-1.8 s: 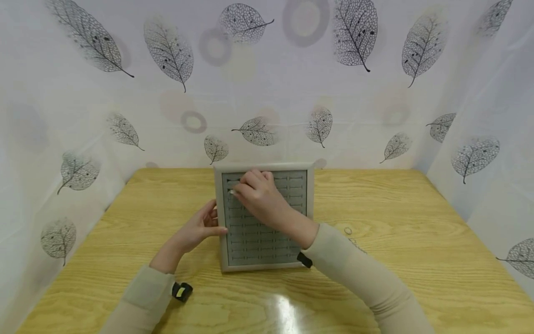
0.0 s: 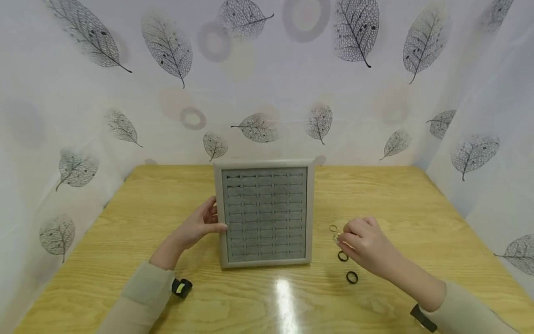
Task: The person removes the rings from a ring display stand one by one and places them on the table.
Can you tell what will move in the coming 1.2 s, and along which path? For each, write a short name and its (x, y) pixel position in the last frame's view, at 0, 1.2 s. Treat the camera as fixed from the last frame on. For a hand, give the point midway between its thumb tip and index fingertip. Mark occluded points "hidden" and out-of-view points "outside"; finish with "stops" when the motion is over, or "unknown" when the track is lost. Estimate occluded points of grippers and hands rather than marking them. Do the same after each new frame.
small silver ring: (336, 238) (365, 273)
right hand: (338, 244) (368, 283)

